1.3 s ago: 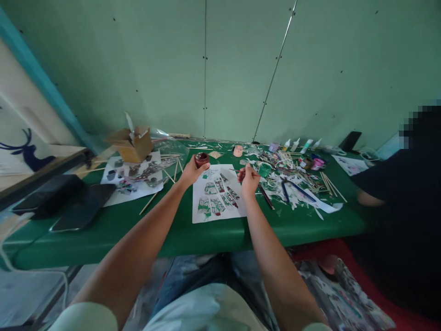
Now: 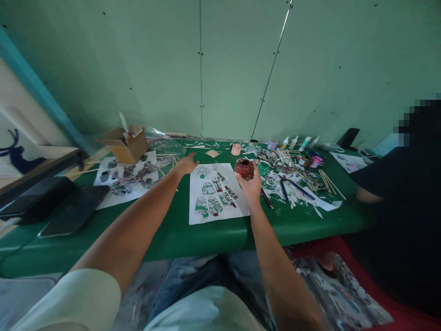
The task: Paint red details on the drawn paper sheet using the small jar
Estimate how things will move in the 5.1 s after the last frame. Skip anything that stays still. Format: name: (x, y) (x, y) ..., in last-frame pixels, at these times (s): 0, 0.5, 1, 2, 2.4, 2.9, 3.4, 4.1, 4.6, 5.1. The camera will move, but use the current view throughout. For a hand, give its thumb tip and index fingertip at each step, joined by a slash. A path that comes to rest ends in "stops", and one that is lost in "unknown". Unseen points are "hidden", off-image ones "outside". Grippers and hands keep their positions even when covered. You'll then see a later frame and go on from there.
small red paint jar: (244, 168) (244, 169) (256, 162) (245, 170) (224, 166) (205, 156) (190, 166) (198, 171) (194, 172) (194, 172)
thin paintbrush: hidden hidden hidden hidden hidden (227, 159) (235, 173) (233, 181) stops
paper sheet with green and red drawings: (217, 193) (214, 203) (189, 168) (209, 195) (208, 186) stops
left hand: (198, 164)/(196, 154) (196, 171)/(193, 174) (164, 165)/(165, 157) (197, 209)/(190, 191) (216, 180)/(211, 168) (213, 162)/(205, 155) (198, 168)/(190, 164) (206, 178)/(195, 167) (202, 178)/(189, 169) (203, 177)/(190, 168)
right hand: (237, 173)/(251, 160) (236, 173)/(250, 161) (247, 166)/(262, 154) (239, 174)/(249, 160) (219, 174)/(228, 156) (215, 172)/(222, 153) (242, 163)/(232, 169) (232, 167)/(233, 179) (228, 171)/(232, 181) (229, 170)/(232, 181)

